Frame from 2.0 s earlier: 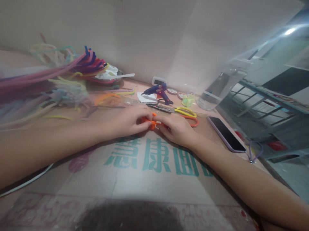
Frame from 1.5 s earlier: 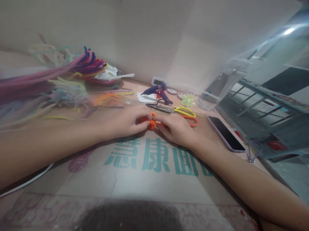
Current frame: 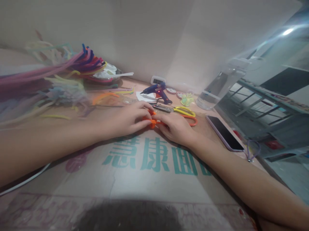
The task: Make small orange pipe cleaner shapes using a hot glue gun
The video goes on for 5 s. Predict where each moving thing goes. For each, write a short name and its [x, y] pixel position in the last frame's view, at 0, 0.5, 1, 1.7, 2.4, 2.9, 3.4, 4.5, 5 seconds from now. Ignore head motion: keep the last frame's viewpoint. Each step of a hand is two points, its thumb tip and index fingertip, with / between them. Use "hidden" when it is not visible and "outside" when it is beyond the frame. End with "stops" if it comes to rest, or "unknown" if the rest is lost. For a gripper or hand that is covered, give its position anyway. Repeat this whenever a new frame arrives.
orange pipe cleaner ring shape: [153, 121] [152, 115] [151, 116] [151, 116] [149, 113] [149, 106] [148, 101] stops
left hand: [151, 123]/[150, 125] [149, 119]/[147, 120] [152, 121]/[149, 120] [150, 119]/[148, 121] [150, 118]/[147, 117] [149, 109]/[142, 111] [147, 106]/[147, 105] [148, 104]/[144, 109] [147, 100]/[144, 106]
right hand: [158, 124]/[151, 119] [159, 120]/[160, 121] [160, 121]/[156, 119] [168, 111]/[165, 112] [186, 122]/[174, 108] [181, 118]/[180, 110] unknown

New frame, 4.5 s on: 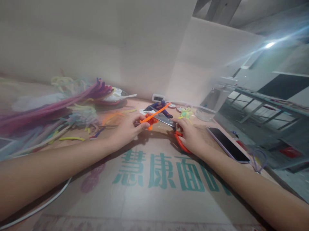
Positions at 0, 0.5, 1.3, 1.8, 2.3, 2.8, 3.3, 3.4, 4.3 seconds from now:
orange pipe cleaner ring shape: [149, 121] [149, 120] [148, 129] [151, 132] [155, 131] [157, 138] [157, 138] [157, 138] [158, 142]
scissors with red and yellow handles: [174, 127] [176, 125] [172, 130] [174, 134] [171, 131] stops
left hand: [151, 123]/[147, 126] [150, 120]/[148, 124] [154, 133]/[151, 131] [155, 136]/[153, 133] [155, 137]/[154, 136] [156, 141]/[156, 145] [156, 142]/[157, 144] [156, 143]/[156, 144] [157, 144]/[158, 140]
right hand: [172, 132]/[171, 123] [174, 131]/[172, 121] [171, 135]/[168, 126] [173, 138]/[171, 132] [170, 137]/[168, 126] [171, 138]/[167, 127] [172, 132]/[167, 130] [170, 133]/[165, 132] [164, 143]/[158, 138]

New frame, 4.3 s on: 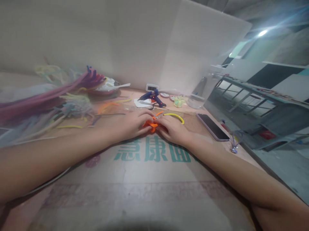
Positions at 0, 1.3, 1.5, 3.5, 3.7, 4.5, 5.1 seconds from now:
dark blue hot glue gun: [152, 96] [152, 96] [152, 96] [157, 96] [161, 95] [168, 102] [173, 109]
left hand: [151, 128]/[152, 124] [148, 125]/[148, 127] [146, 126]/[149, 129] [147, 123]/[149, 119] [144, 115]/[143, 119] [138, 104]/[138, 105] [138, 100]/[137, 99]
right hand: [158, 127]/[152, 123] [157, 128]/[153, 125] [157, 131]/[151, 126] [155, 102]/[155, 104] [158, 100]/[156, 102] unknown

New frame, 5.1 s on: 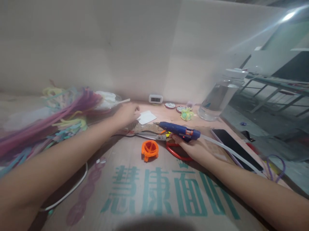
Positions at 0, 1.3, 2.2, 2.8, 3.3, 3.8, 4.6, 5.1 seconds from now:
dark blue hot glue gun: [179, 131] [176, 132] [178, 123] [153, 105] [146, 106] [147, 108] [142, 105] [142, 105]
small white paper piece: [147, 117] [142, 113] stops
left hand: [139, 116]/[138, 114] [145, 127]/[144, 127] unknown
right hand: [172, 134]/[172, 135] [171, 135]/[169, 134] [172, 130]/[172, 131] [149, 109]/[152, 112] [144, 111]/[145, 113] [146, 112]/[150, 115] [158, 126]/[151, 117] [168, 125]/[163, 128]

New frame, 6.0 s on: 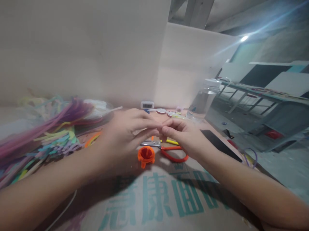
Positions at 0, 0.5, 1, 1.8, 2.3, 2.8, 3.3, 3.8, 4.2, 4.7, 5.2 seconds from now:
left hand: [156, 130]/[163, 128] [152, 121]/[150, 129] [165, 140]/[152, 142] [160, 129]/[160, 116] [153, 120]/[152, 110] [149, 116]/[148, 115] [161, 141]/[160, 132] [162, 135]/[161, 142] [160, 145]/[161, 153] [165, 134]/[157, 143] [161, 128]/[156, 130]
right hand: [158, 130]/[159, 134] [171, 117]/[167, 121] [161, 142]/[152, 137] [165, 134]/[156, 131] [225, 136]/[220, 134] [211, 145]/[201, 140] [171, 126]/[166, 129] [168, 130]/[163, 126] [164, 136]/[157, 139] [167, 137]/[163, 140] unknown

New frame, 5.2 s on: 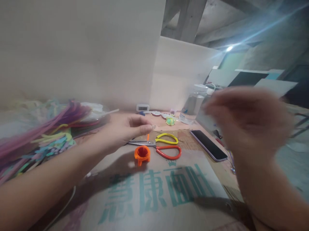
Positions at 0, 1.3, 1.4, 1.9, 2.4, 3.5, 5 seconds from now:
left hand: [156, 127]/[151, 129] [162, 145]/[158, 154] [162, 144]/[160, 151] [159, 135]/[152, 142] [163, 139]/[167, 148] unknown

